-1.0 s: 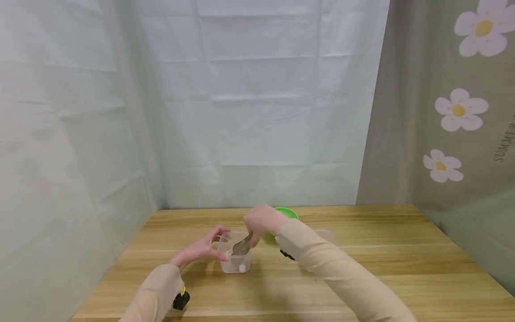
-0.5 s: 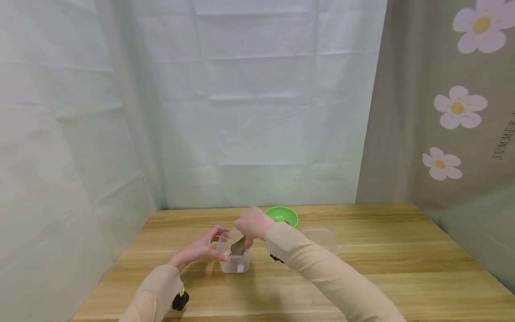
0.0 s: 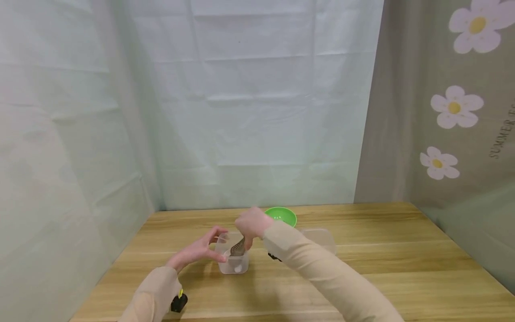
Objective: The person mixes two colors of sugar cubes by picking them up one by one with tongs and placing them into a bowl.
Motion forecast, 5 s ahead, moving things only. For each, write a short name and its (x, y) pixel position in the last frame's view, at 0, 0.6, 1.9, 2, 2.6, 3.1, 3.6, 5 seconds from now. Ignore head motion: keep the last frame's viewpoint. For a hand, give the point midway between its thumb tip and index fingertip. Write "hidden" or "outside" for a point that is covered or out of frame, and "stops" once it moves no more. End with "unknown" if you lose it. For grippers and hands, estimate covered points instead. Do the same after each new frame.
metal tongs: (241, 242) (242, 245) (241, 244) (242, 244) (252, 233) (257, 231) (273, 220) (301, 213)
white sugar cube: (237, 268) (237, 268) hidden hidden (227, 242) (231, 238) (249, 221) hidden
right hand: (240, 244) (240, 248) (239, 246) (241, 245) (249, 237) (253, 238) (270, 226) (296, 218)

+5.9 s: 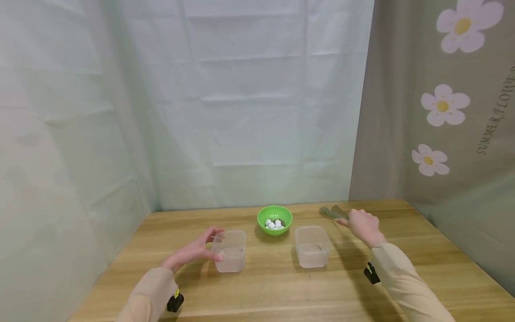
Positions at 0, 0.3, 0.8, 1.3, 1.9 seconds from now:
metal tongs: (339, 216) (343, 220) (343, 227) (343, 235) (344, 238)
right hand: (336, 226) (342, 231) (339, 234) (335, 243) (332, 246)

